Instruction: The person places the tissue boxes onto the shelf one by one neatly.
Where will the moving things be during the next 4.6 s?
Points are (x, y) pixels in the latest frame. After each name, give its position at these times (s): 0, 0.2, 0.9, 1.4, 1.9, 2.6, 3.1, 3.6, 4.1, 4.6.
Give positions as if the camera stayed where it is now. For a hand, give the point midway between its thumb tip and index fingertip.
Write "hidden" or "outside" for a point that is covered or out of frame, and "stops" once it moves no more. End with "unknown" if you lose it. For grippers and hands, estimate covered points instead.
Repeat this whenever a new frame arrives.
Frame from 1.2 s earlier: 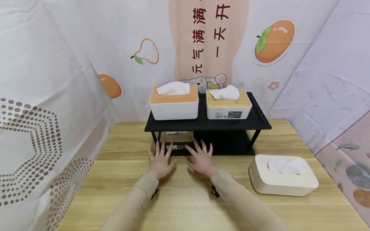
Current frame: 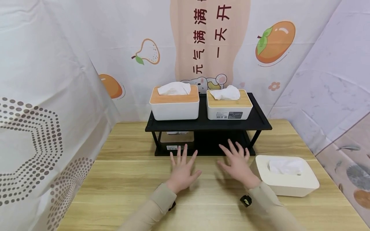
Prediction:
cream tissue box: (284, 175) (284, 175) (284, 175) (284, 175) (284, 175) (283, 175) (273, 172) (262, 171) (252, 171) (245, 171)
left hand: (198, 162) (204, 162) (218, 160) (228, 154) (239, 153) (264, 167) (258, 171) (247, 171) (237, 172) (229, 173)
right hand: (218, 155) (232, 152) (290, 153) (300, 163) unknown

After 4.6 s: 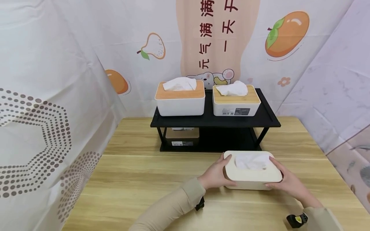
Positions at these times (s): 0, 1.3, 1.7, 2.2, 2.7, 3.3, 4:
cream tissue box: (251, 169) (237, 150) (234, 150) (233, 148) (232, 144) stops
left hand: (235, 171) (220, 153) (218, 151) (217, 148) (216, 143) (214, 140) (222, 160)
right hand: (268, 171) (252, 154) (248, 152) (248, 149) (250, 143) (250, 142) (249, 159)

